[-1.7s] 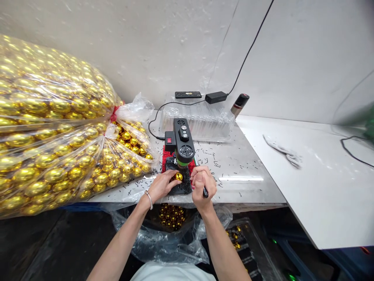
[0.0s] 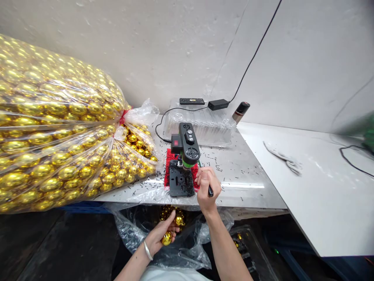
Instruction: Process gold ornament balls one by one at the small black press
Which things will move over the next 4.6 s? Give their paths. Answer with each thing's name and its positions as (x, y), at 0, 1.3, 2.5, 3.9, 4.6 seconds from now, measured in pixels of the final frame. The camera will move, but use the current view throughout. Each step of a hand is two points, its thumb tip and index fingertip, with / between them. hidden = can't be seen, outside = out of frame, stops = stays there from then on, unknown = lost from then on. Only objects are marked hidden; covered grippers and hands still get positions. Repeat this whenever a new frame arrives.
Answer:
gold ornament ball: (167, 239) (181, 178) (180, 189) hidden hidden
left hand: (177, 210)/(179, 227) (185, 180)/(183, 173) (185, 194)/(182, 184) (156, 146)/(155, 149) (163, 178)/(167, 173)

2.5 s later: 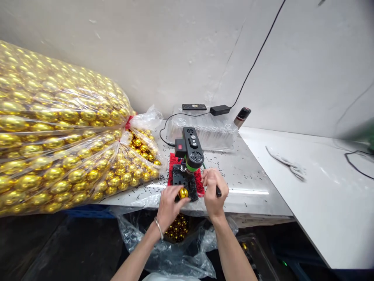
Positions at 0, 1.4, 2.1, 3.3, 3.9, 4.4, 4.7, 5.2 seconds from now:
black press lever handle: (218, 192) (213, 196) (213, 196) (210, 201) (206, 203) (219, 188) (215, 194) (214, 196)
gold ornament ball: hidden hidden (168, 184) (186, 181) (186, 181) (184, 186) (181, 225) hidden
gold ornament ball: hidden hidden (161, 195) hidden hidden hidden (168, 239) (171, 198)
left hand: (189, 199)/(186, 188) (160, 150)/(159, 153) (167, 182)/(170, 177) (188, 184)/(185, 178) (188, 184)/(186, 178) (188, 191)/(185, 183) (184, 219)/(178, 232) (178, 201)/(177, 190)
right hand: (211, 175)/(205, 187) (207, 180)/(200, 190) (206, 181)/(200, 190) (205, 186)/(199, 195) (204, 190)/(197, 195) (210, 173)/(205, 186) (209, 178)/(203, 190) (208, 180)/(202, 190)

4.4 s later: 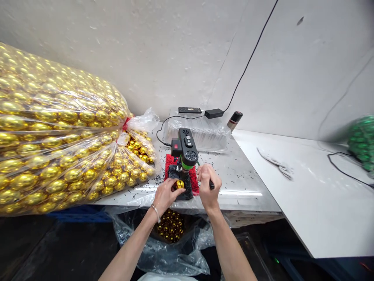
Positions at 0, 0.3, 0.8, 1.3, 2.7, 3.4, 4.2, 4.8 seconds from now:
black press lever handle: (212, 184) (208, 190) (207, 192) (207, 192) (201, 198) (211, 190) (206, 193) (206, 193)
gold ornament ball: (180, 185) (177, 224) hidden hidden hidden hidden hidden hidden
gold ornament ball: hidden (164, 238) (167, 196) (173, 178) (181, 181) (181, 198) hidden hidden
left hand: (184, 190)/(181, 182) (179, 218)/(174, 231) (174, 199)/(173, 189) (172, 176)/(174, 174) (185, 184)/(184, 179) (184, 203)/(182, 192) (154, 162)/(156, 158) (144, 155)/(145, 154)
right hand: (204, 170)/(200, 183) (203, 175)/(197, 186) (202, 177)/(197, 187) (202, 177)/(197, 188) (199, 187)/(193, 192) (203, 174)/(199, 185) (200, 179)/(196, 188) (201, 179)/(195, 188)

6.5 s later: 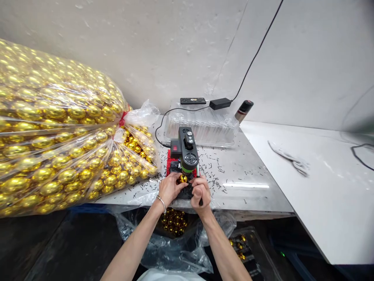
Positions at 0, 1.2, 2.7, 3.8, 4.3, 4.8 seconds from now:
black press lever handle: (201, 201) (210, 198) (199, 203) (209, 198) stops
gold ornament ball: hidden (170, 185) (183, 180) hidden hidden hidden
left hand: (187, 182)/(184, 176) (170, 182)/(171, 176) (186, 183)/(184, 176) (153, 160)/(154, 154) (152, 153)/(153, 148) unknown
right hand: (199, 191)/(192, 196) (204, 181)/(197, 191) (197, 191)/(192, 196) (203, 181)/(197, 191) stops

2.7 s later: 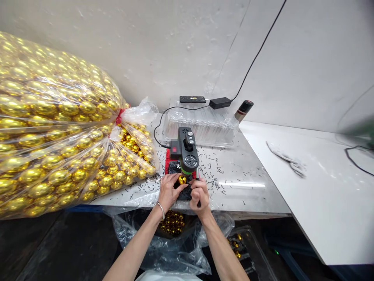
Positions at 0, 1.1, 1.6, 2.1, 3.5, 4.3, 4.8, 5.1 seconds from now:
black press lever handle: (199, 204) (210, 199) (210, 199) (209, 199) (209, 201) (202, 203) (212, 198) (211, 199)
gold ornament ball: hidden hidden hidden hidden (182, 178) (183, 179) (177, 217) hidden
gold ornament ball: hidden hidden hidden hidden hidden hidden (165, 235) (167, 228)
left hand: (186, 182)/(183, 175) (152, 159)/(152, 152) (150, 151)/(152, 146) unknown
right hand: (197, 191)/(191, 196) (204, 182)/(197, 192) (203, 183)/(196, 192) (203, 183)/(196, 194) (203, 185)/(197, 195) (200, 190)/(193, 196) (206, 180)/(199, 192) (205, 181)/(198, 192)

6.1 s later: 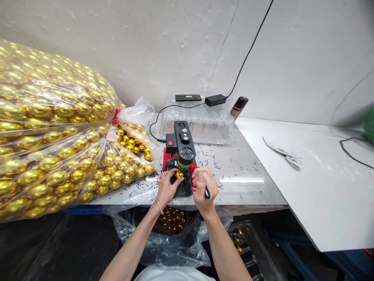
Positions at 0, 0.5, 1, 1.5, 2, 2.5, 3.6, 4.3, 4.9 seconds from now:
black press lever handle: (207, 193) (199, 199) (201, 198) (205, 194) (203, 194) (203, 194) (203, 196) (199, 198) (207, 193)
gold ornament ball: (179, 175) (179, 178) (179, 177) (179, 217) hidden hidden hidden hidden hidden
gold ornament ball: hidden hidden hidden hidden hidden (140, 147) (174, 175) (179, 176) (178, 177)
left hand: (179, 178)/(178, 172) (180, 181)/(179, 172) (180, 180)/(178, 172) (181, 217)/(178, 202) (151, 153)/(149, 148) (148, 144)/(147, 143) (178, 176)/(175, 170) (181, 179)/(180, 175) (180, 179)/(177, 172)
right hand: (199, 177)/(193, 187) (196, 186)/(189, 192) (197, 181)/(192, 190) (198, 178)/(193, 188) (197, 179)/(191, 189) (197, 179)/(191, 190) (197, 180)/(191, 189) (195, 186)/(189, 191) (201, 176)/(194, 187)

